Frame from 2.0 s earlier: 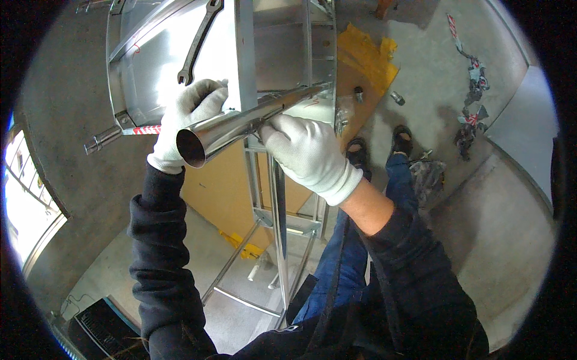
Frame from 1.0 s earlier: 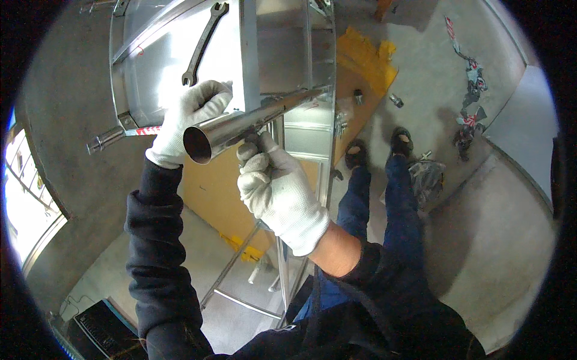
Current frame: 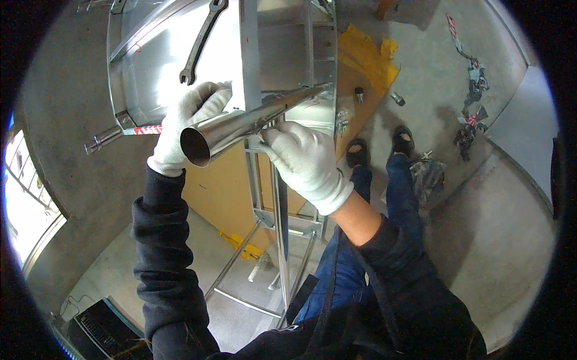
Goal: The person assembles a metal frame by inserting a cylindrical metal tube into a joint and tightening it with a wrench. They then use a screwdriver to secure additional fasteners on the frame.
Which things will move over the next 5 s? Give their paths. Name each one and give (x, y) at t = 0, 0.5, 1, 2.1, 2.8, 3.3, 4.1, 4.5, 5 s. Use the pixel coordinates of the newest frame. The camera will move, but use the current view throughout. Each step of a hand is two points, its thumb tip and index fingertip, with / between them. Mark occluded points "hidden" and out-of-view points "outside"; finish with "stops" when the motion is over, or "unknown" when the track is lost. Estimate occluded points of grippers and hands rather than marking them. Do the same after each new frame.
small metal hex key: (264, 135) (264, 133) (262, 134) (258, 137) (269, 150) (262, 137) stops
right hand: (266, 147)/(268, 140) (271, 145)/(270, 136) (272, 141)/(270, 135) (259, 142)/(255, 147) (265, 160)/(266, 157) (259, 149)/(268, 139) (268, 141)/(270, 137) (268, 145)/(271, 140) (260, 149)/(267, 140)

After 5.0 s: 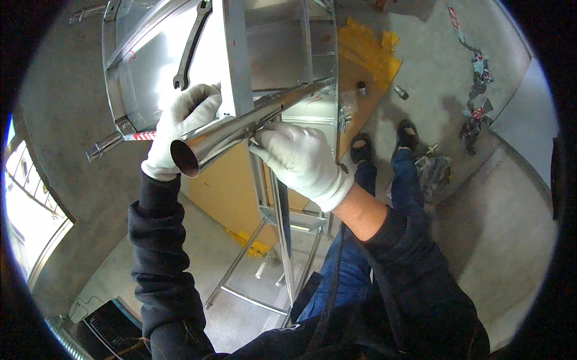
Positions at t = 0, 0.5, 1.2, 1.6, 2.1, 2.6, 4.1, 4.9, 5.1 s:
small metal hex key: (254, 140) (250, 140) (246, 146) (270, 151) (255, 140) stops
right hand: (257, 152)/(263, 143) (249, 143)/(247, 149) (263, 141)/(246, 149) (267, 158)/(260, 165) (256, 153)/(262, 141) (270, 147)/(266, 140) (272, 146)/(264, 137) (269, 147)/(265, 139) (266, 151)/(262, 141)

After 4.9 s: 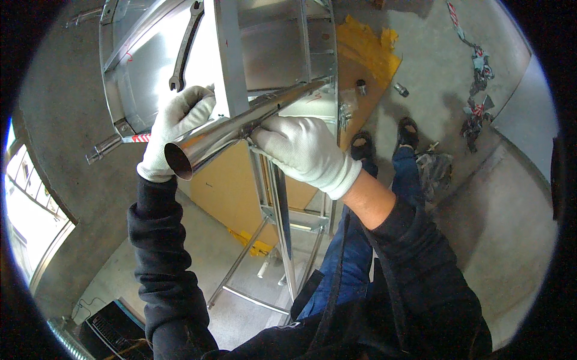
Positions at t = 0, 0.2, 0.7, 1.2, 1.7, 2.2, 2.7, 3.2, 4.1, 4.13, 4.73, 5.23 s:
small metal hex key: (252, 139) (252, 140) (252, 141) (249, 141) (247, 144) (243, 158) (237, 169) (240, 165) (247, 153) (248, 153) (343, 142) (381, 113)
small silver wrench: hidden hidden hidden hidden hidden hidden (188, 116) (208, 133) (209, 135) (211, 134) (208, 126) (293, 130)
left hand: (212, 102)/(211, 98) (211, 102)/(210, 97) (212, 99)/(210, 107) (211, 101)/(210, 108) (211, 100)/(210, 108) (214, 101)/(214, 107) (207, 118)/(215, 105) (202, 119)/(212, 105) (199, 128)/(210, 107) (200, 127)/(211, 107) (192, 155)/(190, 127) (300, 124)/(285, 117)
right hand: (265, 147)/(261, 139) (263, 152)/(259, 141) (263, 146)/(264, 143) (255, 153)/(258, 141) (245, 155)/(248, 155) (258, 139)/(240, 150) (251, 143)/(241, 152) (251, 142)/(242, 156) (256, 148)/(245, 162) (258, 149)/(246, 163) (342, 145)/(335, 150) (379, 118)/(377, 120)

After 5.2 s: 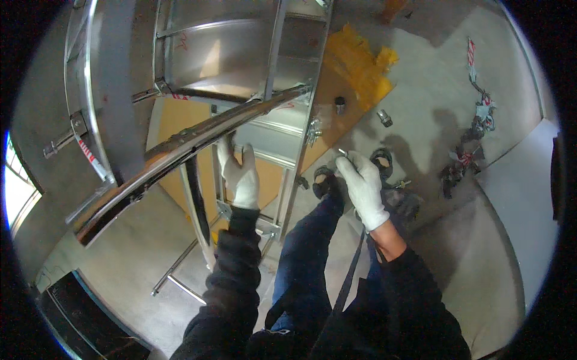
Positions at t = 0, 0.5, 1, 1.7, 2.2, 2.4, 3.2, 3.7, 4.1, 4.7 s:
small metal hex key: (343, 153) (295, 107) (286, 110) (276, 108) (276, 107) (277, 107) (276, 106) (275, 108) (271, 117) (279, 111)
small silver wrench: (238, 153) hidden hidden (261, 106) (263, 105) (262, 106) (263, 106) (262, 107) (255, 104) (254, 103)
left hand: (246, 148)/(233, 136) (266, 112)/(257, 91) (267, 107)/(251, 88) (268, 108)/(253, 95) (268, 107)/(253, 95) (268, 107)/(253, 94) (269, 108)/(254, 94) (267, 108)/(258, 97) (259, 107)/(253, 93) (260, 104)/(255, 91)
right hand: (339, 160)/(337, 160) (296, 112)/(294, 108) (285, 112)/(287, 107) (279, 113)/(279, 106) (279, 114)/(279, 107) (281, 113)/(281, 107) (283, 113)/(277, 106) (272, 115)/(274, 110) (273, 109)/(265, 108) (279, 115)/(280, 108)

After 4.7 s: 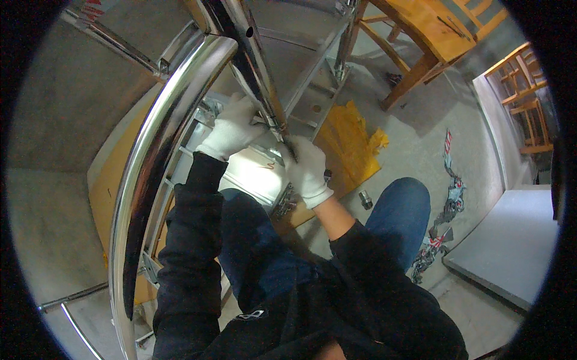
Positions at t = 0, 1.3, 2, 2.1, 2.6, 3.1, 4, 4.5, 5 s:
right hand: (281, 146)/(285, 138) (276, 136)/(272, 136) (278, 148)/(276, 148) (280, 147)/(282, 144) (280, 142)/(285, 139) (280, 142)/(281, 138) (279, 149)/(274, 148) (282, 142)/(285, 135) (287, 144)/(286, 137)

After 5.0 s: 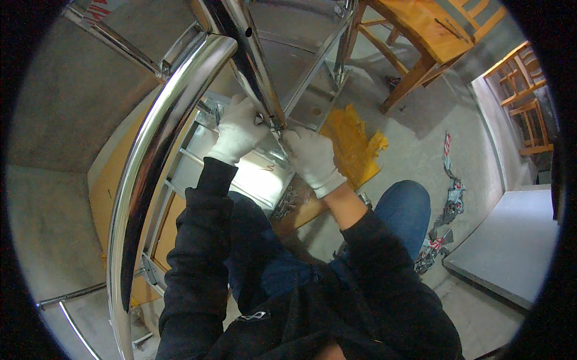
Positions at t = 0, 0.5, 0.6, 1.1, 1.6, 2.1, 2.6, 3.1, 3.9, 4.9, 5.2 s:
left hand: (263, 123)/(262, 113) (264, 125)/(261, 113) (264, 125)/(262, 113) (265, 125)/(264, 111) (265, 126)/(265, 114) (264, 128)/(262, 112) (267, 132)/(267, 111) (266, 133)/(265, 115) (266, 132)/(262, 115) (270, 136)/(265, 115) (271, 135)/(264, 115)
right hand: (287, 145)/(286, 139) (284, 148)/(283, 142) (284, 148)/(283, 141) (276, 144)/(278, 138) (273, 141)/(272, 140) (279, 137)/(271, 137) (278, 144)/(281, 141) (279, 148)/(280, 139) (273, 143)/(273, 143) (283, 147)/(278, 146) (279, 145)/(282, 141)

